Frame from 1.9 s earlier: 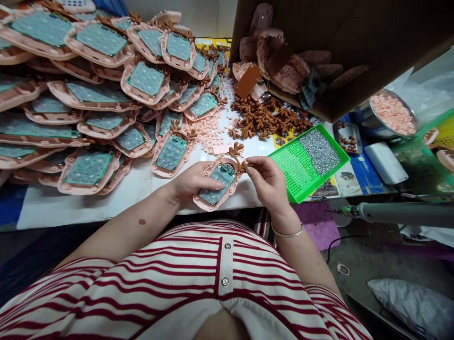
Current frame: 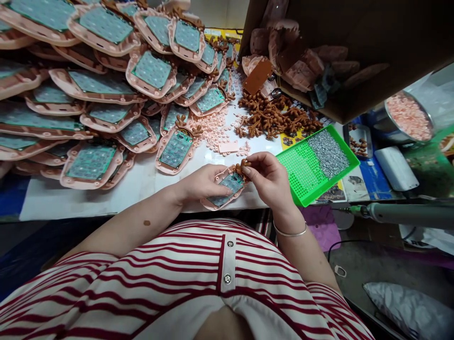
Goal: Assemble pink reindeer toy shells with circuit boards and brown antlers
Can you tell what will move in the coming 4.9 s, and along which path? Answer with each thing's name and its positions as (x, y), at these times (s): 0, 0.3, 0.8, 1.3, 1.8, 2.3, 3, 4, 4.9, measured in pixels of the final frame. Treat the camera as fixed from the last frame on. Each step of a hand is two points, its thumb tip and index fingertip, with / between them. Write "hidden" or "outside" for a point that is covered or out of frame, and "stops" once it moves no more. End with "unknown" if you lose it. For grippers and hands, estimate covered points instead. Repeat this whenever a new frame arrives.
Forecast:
pink toy shell with fitted board and antler: (225, 189) (226, 188) (225, 189) (225, 190) (218, 158) (192, 117) (190, 129) stops
brown antler: (244, 168) (248, 170) (242, 172) (244, 170) (243, 133) hidden hidden hidden hidden
pink toy shell: hidden hidden hidden hidden hidden hidden (308, 68) outside (185, 112)
brown and teal circuit board: hidden hidden hidden hidden hidden hidden hidden (304, 60) (196, 194)
left hand: (237, 194)/(239, 186) (236, 196)/(239, 187) (234, 194)/(235, 186) (234, 195)/(237, 187) (230, 154)/(222, 116) (192, 117)/(191, 91) (230, 140)/(233, 131) (233, 139)/(235, 130) (127, 155)/(219, 83)
right hand: (240, 167)/(246, 160) (244, 165)/(251, 162) (243, 168)/(245, 167) (241, 168)/(247, 164) (261, 176)/(272, 161) (256, 181)/(256, 173) (319, 71)/(312, 73) outside (230, 144)/(199, 166)

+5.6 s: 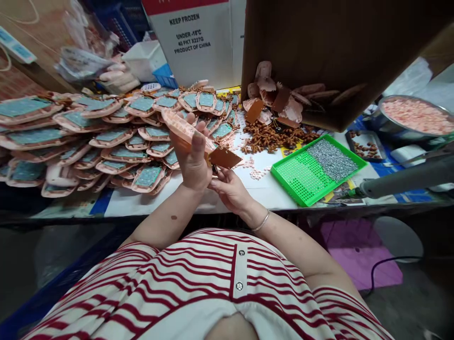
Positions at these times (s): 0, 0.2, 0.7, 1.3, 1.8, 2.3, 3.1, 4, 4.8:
pink toy shell: (186, 131) (184, 132) (196, 146) (240, 182) (240, 184) (242, 188) (240, 193) (237, 206) (237, 205)
brown and teal circuit board: (225, 158) (228, 160) (234, 160) (258, 210) (259, 213) hidden hidden (262, 186) (263, 175)
small round black speaker: (218, 172) (220, 171) (247, 168) (249, 173) (246, 177) (249, 173) (244, 176) (244, 190) (245, 191)
left hand: (197, 135)/(179, 105) (208, 143)/(172, 109) (221, 158)/(187, 123) (231, 172)/(253, 170) (232, 169)/(251, 171) (240, 174)/(253, 173) (243, 178)/(252, 177) (247, 189)/(251, 189) (253, 193)/(252, 194)
right hand: (209, 183)/(210, 163) (216, 178)/(217, 170) (240, 171)/(242, 161) (248, 178)/(252, 167) (253, 182)/(246, 171) (252, 180)/(249, 169) (248, 180)/(244, 172) (255, 194)/(253, 190) (260, 171)/(265, 169)

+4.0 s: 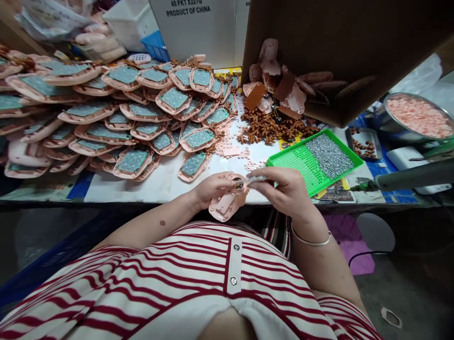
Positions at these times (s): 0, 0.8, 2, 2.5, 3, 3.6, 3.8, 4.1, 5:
pink toy shell: (229, 198) (230, 197) (228, 195) (227, 194) (231, 184) (228, 195) (229, 195) (230, 198) (233, 199)
brown and teal circuit board: (257, 179) (259, 167) (263, 174) (256, 178) (262, 176) (262, 178) (265, 180) (257, 176) (251, 177)
left hand: (241, 181)/(245, 181) (247, 185)/(246, 186) (245, 185)/(246, 186) (245, 184)/(240, 185) (241, 184)/(242, 178) (242, 184)/(242, 183) (244, 187)/(244, 187) (245, 189)/(243, 191) (241, 190)/(241, 182)
right hand: (249, 187)/(247, 182) (256, 163)/(261, 161) (260, 176)/(264, 162) (254, 178)/(250, 171) (260, 174)/(260, 169) (264, 182)/(264, 174) (263, 174)/(274, 189) (255, 173)/(257, 179) (251, 179)/(246, 174)

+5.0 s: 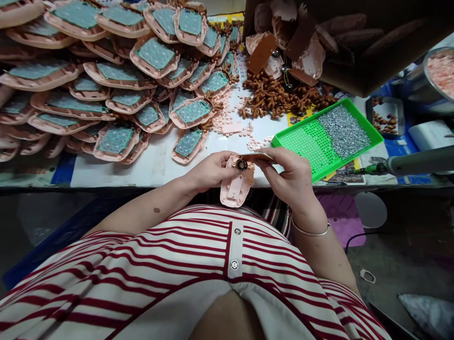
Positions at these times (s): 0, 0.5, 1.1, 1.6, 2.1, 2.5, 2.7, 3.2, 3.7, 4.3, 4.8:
pink toy shell: (236, 182) (237, 175) (236, 173) (235, 173) (232, 176) (229, 173) (231, 174) (238, 169) (241, 169) stops
brown and teal circuit board: (258, 158) (241, 173) (239, 174) (236, 175) (235, 178) (230, 176) (231, 179) (238, 171) (241, 171) (240, 168) (240, 167)
left hand: (245, 172)/(246, 164) (245, 167)/(248, 159) (244, 165)/(246, 157) (243, 162)/(245, 155) (224, 165)/(240, 159) (239, 166)/(244, 157) (242, 170)/(247, 161) (250, 170)/(253, 151) (255, 169)/(258, 151) (252, 168)/(255, 154) (252, 168)/(254, 154)
right hand: (258, 161)/(252, 155) (249, 183)/(239, 174) (241, 187)/(234, 179) (238, 190)/(229, 179) (234, 194)/(227, 182) (224, 202)/(227, 179) (225, 194)/(233, 158) (230, 185)/(242, 149) (231, 184)/(245, 149) (242, 182)/(246, 147) (240, 179)/(244, 147)

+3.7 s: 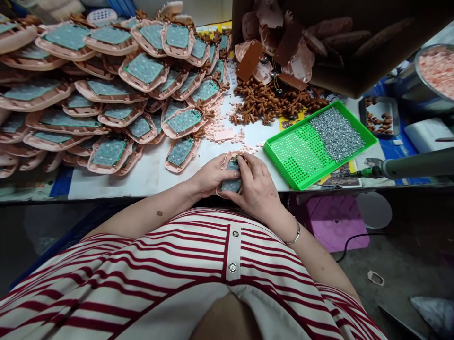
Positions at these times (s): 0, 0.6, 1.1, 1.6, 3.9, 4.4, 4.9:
pink toy shell: (231, 176) (231, 173) (231, 173) (258, 183) (259, 180) stops
brown and teal circuit board: (231, 178) (231, 175) (231, 173) (257, 185) (259, 181) stops
gray electric screwdriver: (415, 166) (415, 166) (415, 166) outside hidden hidden (400, 135)
left hand: (244, 175)/(248, 157) (241, 174)/(245, 160) (241, 175)/(245, 160) (269, 187)/(274, 175) (271, 182)/(273, 169) stops
right hand: (222, 190)/(235, 155) (233, 188)/(237, 152) (231, 186)/(234, 153) outside/(446, 127) unknown

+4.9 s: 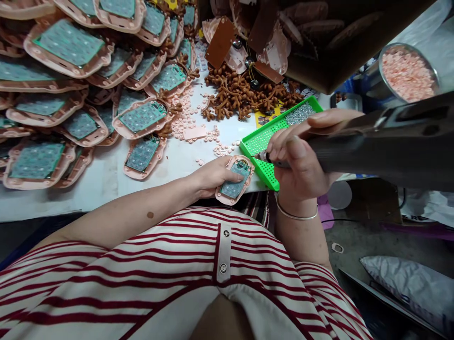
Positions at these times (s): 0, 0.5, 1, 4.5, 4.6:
pink toy shell: (235, 180) (235, 182) (234, 179) (205, 174) (196, 164)
brown and teal circuit board: (235, 181) (235, 182) (234, 180) (204, 175) (196, 165)
gray electric screwdriver: (365, 148) (382, 150) (376, 154) (449, 226) (449, 226)
left hand: (248, 181)/(248, 170) (249, 182)/(250, 171) (246, 179)/(247, 168) (216, 172)/(224, 159) (206, 163)/(213, 153)
right hand: (275, 139)/(286, 118) (286, 145)/(298, 132) (286, 146)/(298, 133) unknown

